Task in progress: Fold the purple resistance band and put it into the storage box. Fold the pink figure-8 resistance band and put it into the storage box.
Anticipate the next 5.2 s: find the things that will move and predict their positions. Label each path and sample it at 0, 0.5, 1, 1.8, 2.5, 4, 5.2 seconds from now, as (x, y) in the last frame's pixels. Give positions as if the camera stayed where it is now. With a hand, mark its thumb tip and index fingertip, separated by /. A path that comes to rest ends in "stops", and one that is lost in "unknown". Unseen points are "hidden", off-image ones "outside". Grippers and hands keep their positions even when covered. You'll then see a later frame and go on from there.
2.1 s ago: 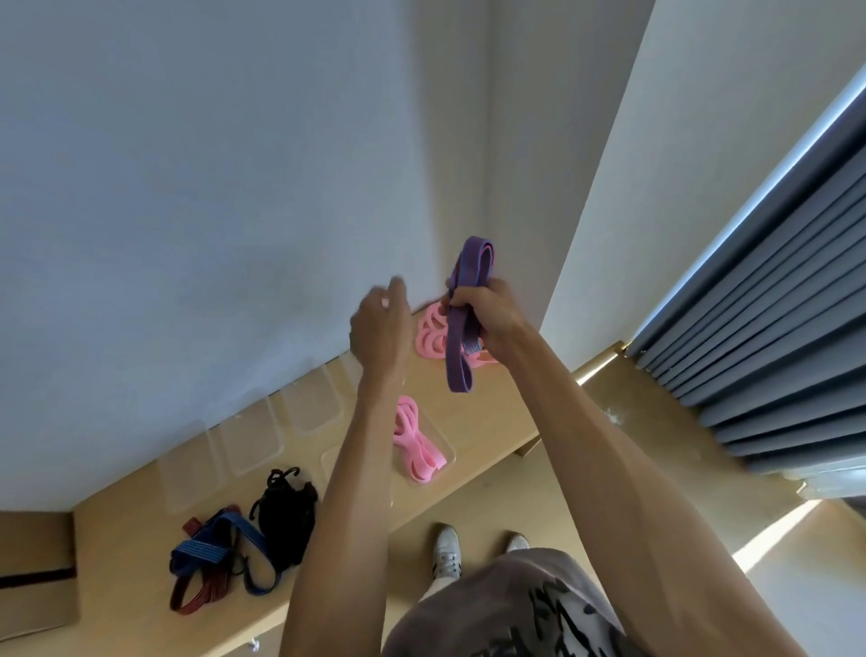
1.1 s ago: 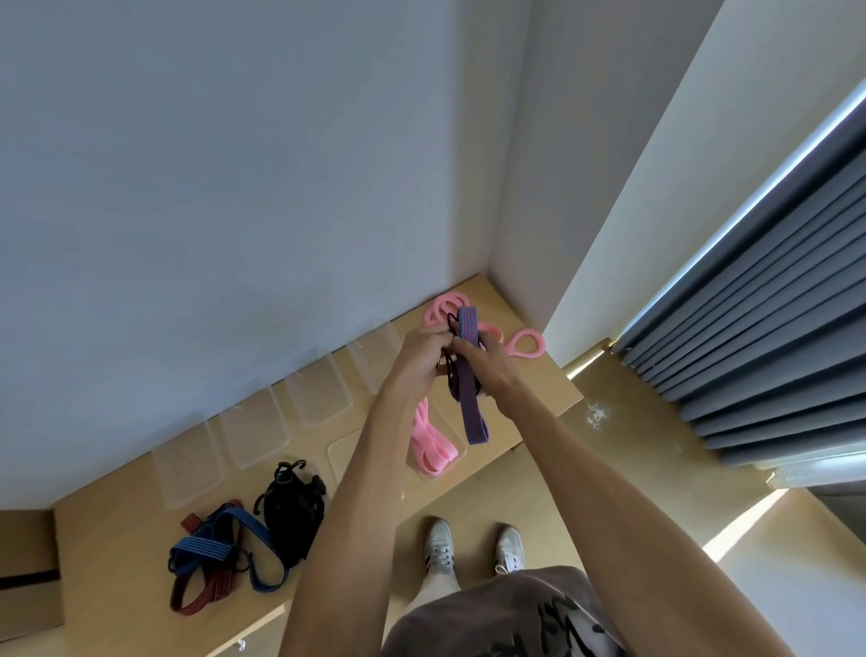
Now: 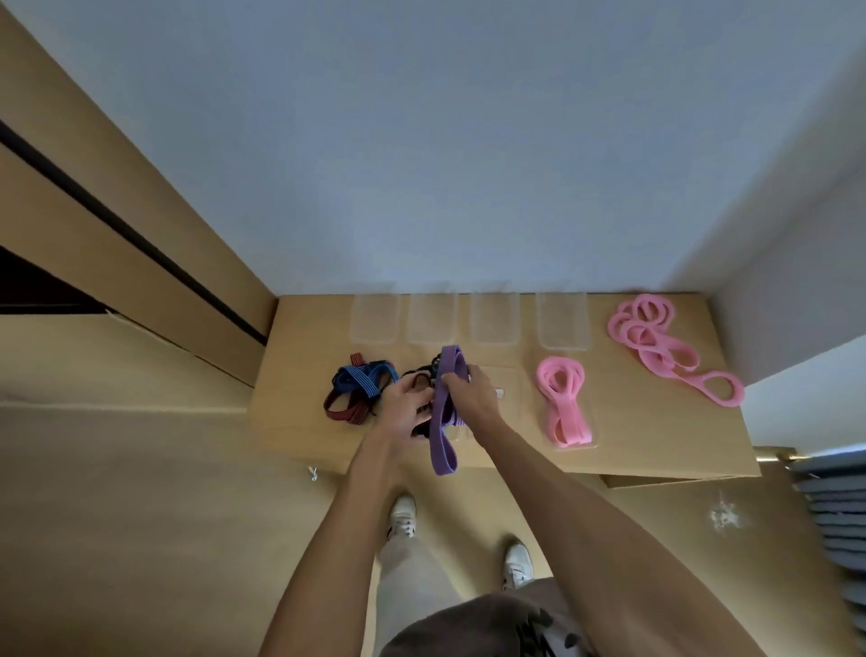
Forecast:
purple resistance band: (444, 406) (358, 394) (353, 388) (360, 391) stops
pink figure-8 resistance band: (659, 347) (659, 347) (659, 347) (659, 347) (676, 347) (717, 331) (722, 340)
left hand: (434, 396)/(440, 386) (339, 377)/(354, 368) (323, 355)/(335, 355) (597, 388)/(614, 397) (686, 352)/(679, 346) (741, 313)/(753, 314) (713, 339)/(718, 336)
right hand: (447, 381)/(448, 380) (351, 373)/(365, 365) (358, 369)/(364, 359) (641, 438)/(645, 414) (739, 409)/(740, 401) (770, 286)/(764, 292) (765, 313)/(747, 322)

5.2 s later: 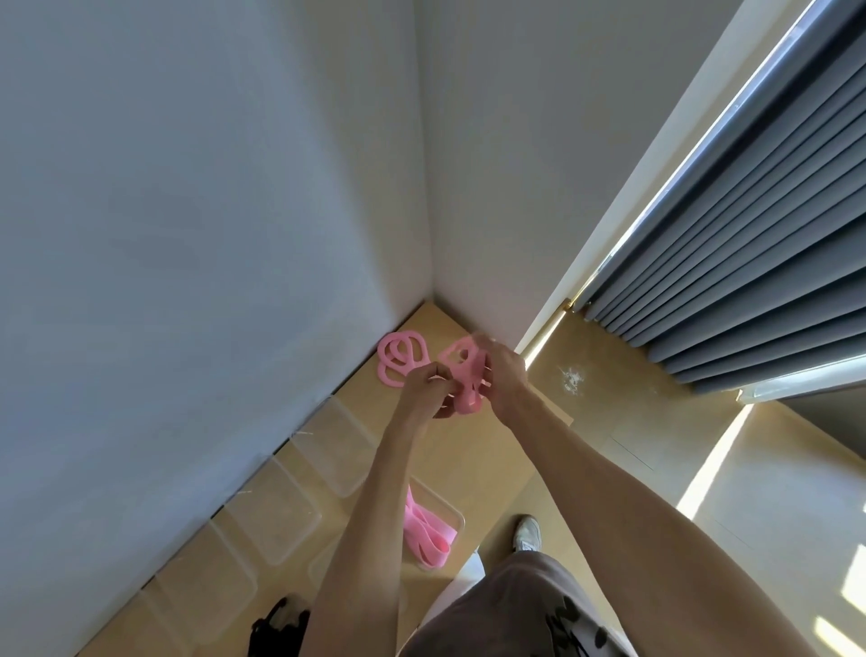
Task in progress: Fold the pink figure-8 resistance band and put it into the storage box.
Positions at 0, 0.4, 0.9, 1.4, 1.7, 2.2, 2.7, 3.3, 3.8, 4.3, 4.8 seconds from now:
pink figure-8 resistance band: (464, 374) (476, 395) (477, 402) (419, 557) (361, 601) (329, 604) (353, 581) stops
pink figure-8 resistance band: (471, 390) (471, 390) (471, 390) (471, 390) (471, 390) (471, 390) (471, 390) (475, 392) (436, 356) (415, 327) (393, 404)
left hand: (457, 391)/(457, 387) (451, 373)/(455, 377) (466, 381)/(459, 373) (385, 540)/(381, 519) (330, 585)/(317, 565) (295, 570)/(299, 578) (374, 420)/(378, 416) (454, 397)/(456, 391) (431, 338)/(438, 330) (393, 315)/(402, 315) (384, 395)/(388, 382)
right hand: (470, 347)/(467, 354) (469, 399)/(472, 379) (491, 376)/(479, 381) (425, 551)/(427, 548) (384, 596)/(373, 587) (357, 580)/(355, 566) (432, 433)/(419, 410) (515, 391)/(504, 378) (433, 368)/(439, 324) (418, 339)/(415, 302) (385, 388)/(385, 390)

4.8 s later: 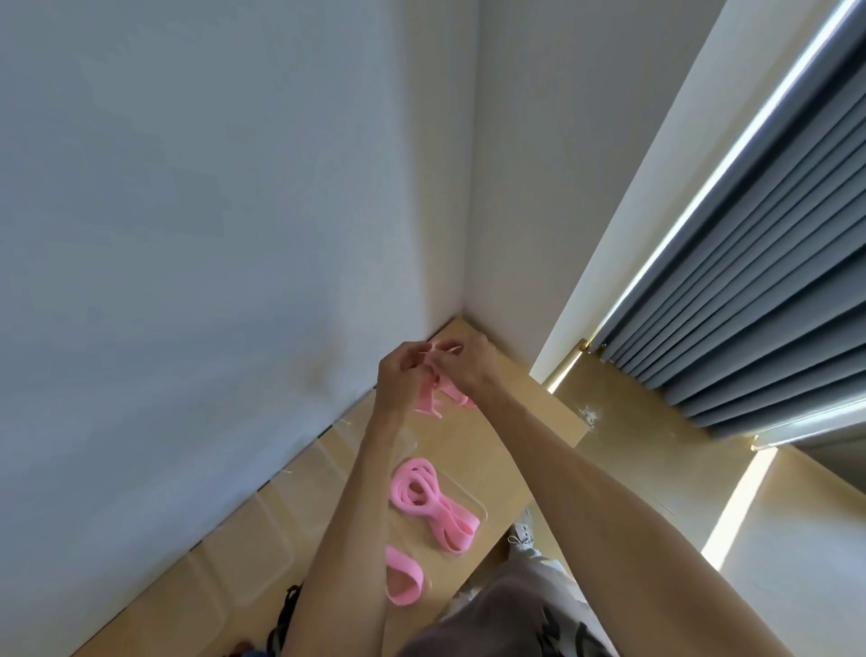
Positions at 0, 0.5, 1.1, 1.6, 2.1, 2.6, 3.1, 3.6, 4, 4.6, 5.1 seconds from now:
pink figure-8 resistance band: (433, 382) (452, 396) (501, 412) (500, 423) (492, 419) (421, 504) (375, 554) (373, 559) (358, 537) stops
pink figure-8 resistance band: (457, 394) (457, 394) (457, 394) (457, 394) (457, 394) (457, 394) (457, 394) (457, 394) (457, 394) (452, 371) (455, 373)
left hand: (429, 366)/(434, 353) (444, 392)/(455, 393) (501, 384)/(514, 382) (514, 401)/(525, 404) (488, 463)/(507, 466) (418, 499)/(420, 478) (336, 540)/(340, 542) (339, 539)/(337, 533) (350, 444)/(357, 437) (449, 375)/(445, 383) (437, 363)/(424, 366)
right hand: (432, 357)/(432, 359) (474, 368)/(477, 365) (521, 388)/(503, 405) (517, 421)/(505, 403) (516, 410)/(508, 413) (442, 516)/(414, 504) (353, 574)/(378, 550) (391, 575)/(386, 550) (425, 467)/(420, 438) (518, 399)/(510, 382) (498, 372)/(494, 362)

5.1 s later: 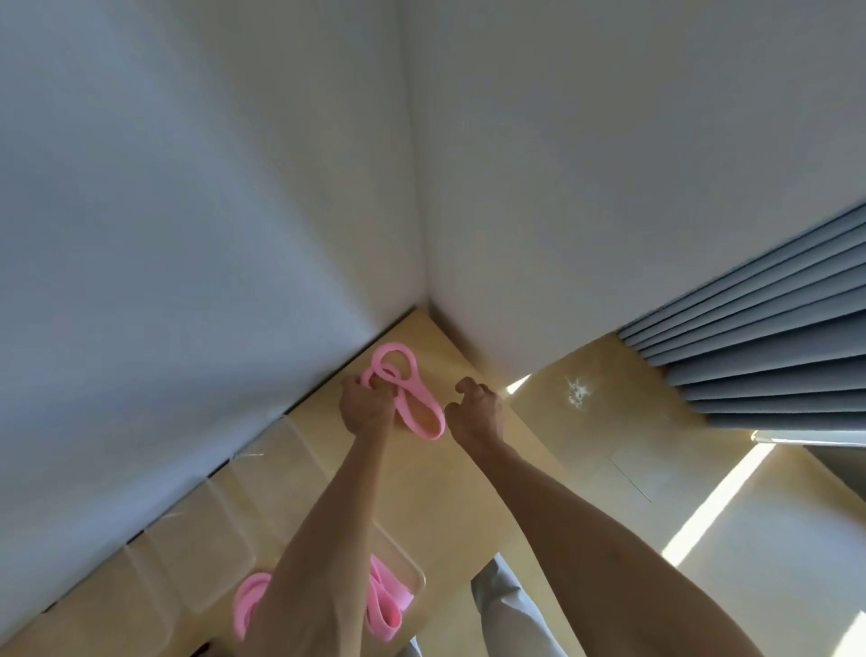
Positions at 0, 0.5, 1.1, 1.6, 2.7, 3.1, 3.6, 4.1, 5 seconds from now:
pink figure-8 resistance band: (407, 390) (400, 401) (414, 431) (304, 533) (282, 639) (295, 641) stops
pink figure-8 resistance band: (384, 593) (384, 593) (384, 593) (384, 593) (384, 593) (384, 593) (384, 593) (359, 572) (282, 601)
left hand: (381, 382)/(365, 383) (378, 401)/(375, 384) (402, 422)/(395, 404) (263, 562)/(257, 539) (214, 630)/(216, 623) outside/(171, 636) (242, 615)/(254, 610) (306, 568)/(303, 553) (229, 586)/(222, 569)
right hand: (459, 410)/(458, 389) (410, 403)/(419, 396) (417, 438)/(419, 446) (307, 567)/(320, 541) outside outside/(247, 629) (322, 594)/(311, 553) (361, 561)/(364, 540) (285, 572)/(274, 538)

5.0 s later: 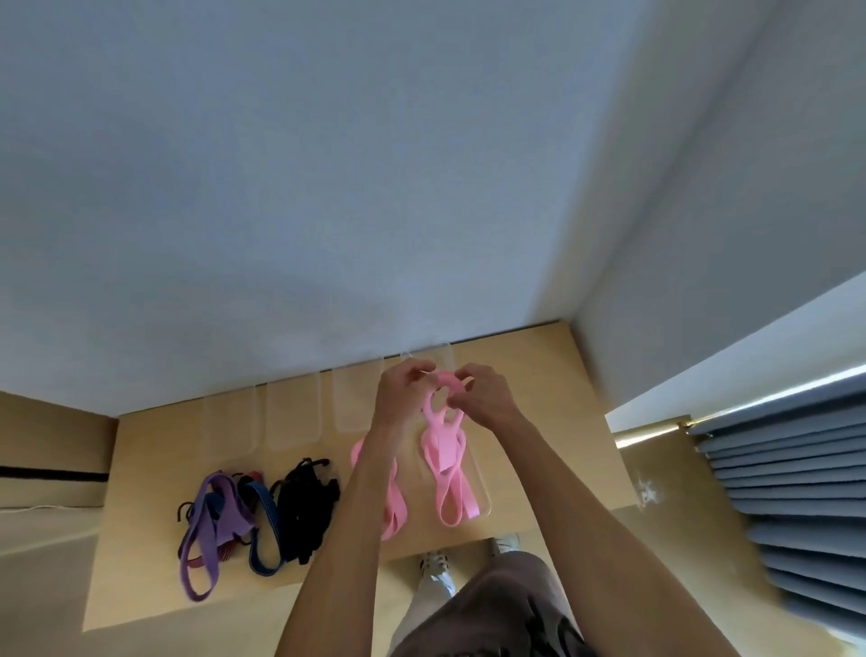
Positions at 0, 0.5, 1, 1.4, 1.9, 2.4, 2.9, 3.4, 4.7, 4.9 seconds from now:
pink figure-8 resistance band: (442, 420) (432, 325) (442, 340) (436, 345) (404, 323) (417, 335) (429, 334) (475, 322) (456, 322) (449, 320)
left hand: (440, 380)/(442, 369) (418, 278)/(421, 275) (434, 308)/(424, 307) (429, 308)/(419, 304) (384, 255)/(389, 239) (394, 253)/(398, 257) (413, 358)/(422, 354) (447, 305)/(446, 300) (430, 310)/(437, 300) (421, 293)/(452, 300)
right hand: (453, 403)/(451, 385) (443, 322)/(445, 313) (445, 306)/(438, 326) (438, 300)/(429, 306) (447, 368)/(445, 370) (401, 325)/(403, 302) (427, 312)/(425, 320) (509, 302)/(491, 315) (478, 305)/(464, 304) (475, 301)/(477, 295)

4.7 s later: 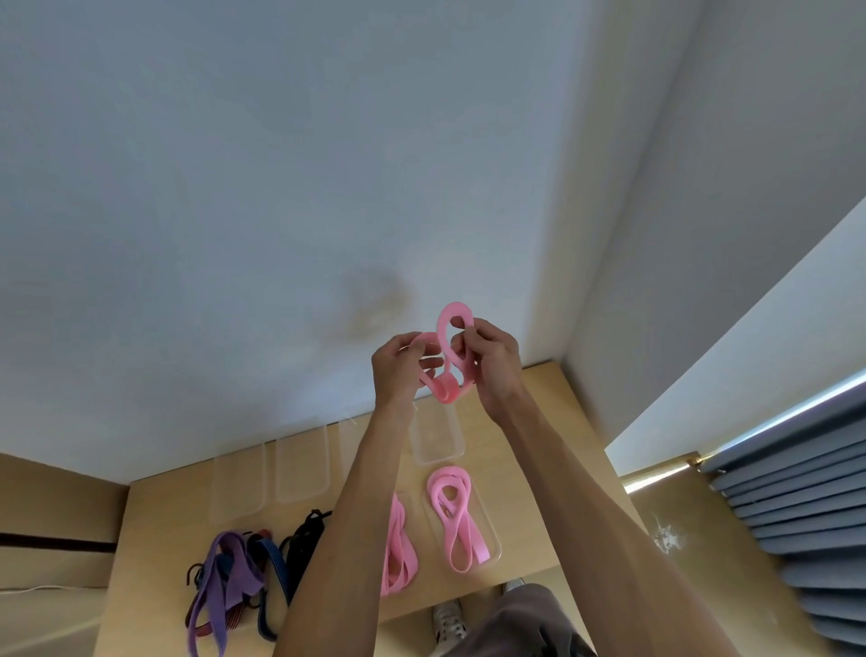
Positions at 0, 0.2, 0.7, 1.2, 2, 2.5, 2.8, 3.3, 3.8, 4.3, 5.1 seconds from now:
pink figure-8 resistance band: (448, 358) (441, 356) (436, 361) (432, 365) (436, 391) (441, 382) (450, 379) (456, 397) (437, 420) (421, 424) (429, 414)
left hand: (425, 349)/(430, 340) (416, 334)/(443, 338) (434, 350)/(447, 363) (397, 360)/(404, 358) (413, 351)/(423, 354) (402, 350)/(411, 353) (417, 349)/(425, 358) (440, 364)/(438, 378) (432, 421)/(432, 423) (415, 413)/(416, 416) (424, 407)/(420, 414)
right hand: (466, 341)/(453, 340) (463, 338)/(464, 332) (443, 336)/(443, 360) (483, 368)/(469, 369) (434, 398)/(429, 382) (451, 412)/(445, 395) (462, 402)/(453, 385) (457, 385)/(453, 381) (440, 407)/(448, 395) (427, 411)/(430, 399) (439, 413)/(437, 403)

